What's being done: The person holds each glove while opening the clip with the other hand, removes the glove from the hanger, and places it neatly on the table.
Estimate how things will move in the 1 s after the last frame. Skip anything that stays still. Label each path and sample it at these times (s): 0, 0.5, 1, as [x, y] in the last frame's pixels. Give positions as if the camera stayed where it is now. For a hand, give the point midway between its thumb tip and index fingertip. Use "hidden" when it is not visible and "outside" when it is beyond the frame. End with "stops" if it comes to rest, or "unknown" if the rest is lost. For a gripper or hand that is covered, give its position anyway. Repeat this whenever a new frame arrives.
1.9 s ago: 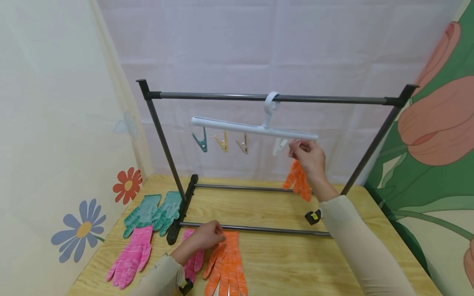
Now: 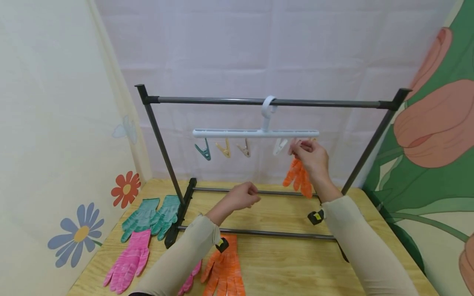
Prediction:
left hand: [264, 197] [270, 184] [277, 173]
right hand: [302, 143] [318, 139] [312, 137]

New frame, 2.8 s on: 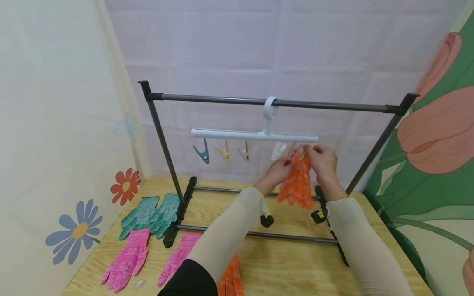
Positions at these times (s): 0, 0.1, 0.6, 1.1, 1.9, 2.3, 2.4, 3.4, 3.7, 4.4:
orange glove: hidden [297, 181] [294, 187] [288, 190] [282, 195] [280, 198] [280, 199] [277, 208] [276, 211] [275, 220]

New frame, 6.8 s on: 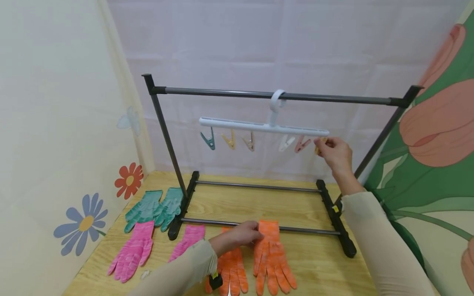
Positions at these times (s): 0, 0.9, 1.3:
left hand: [265, 238] [260, 244] [260, 247]

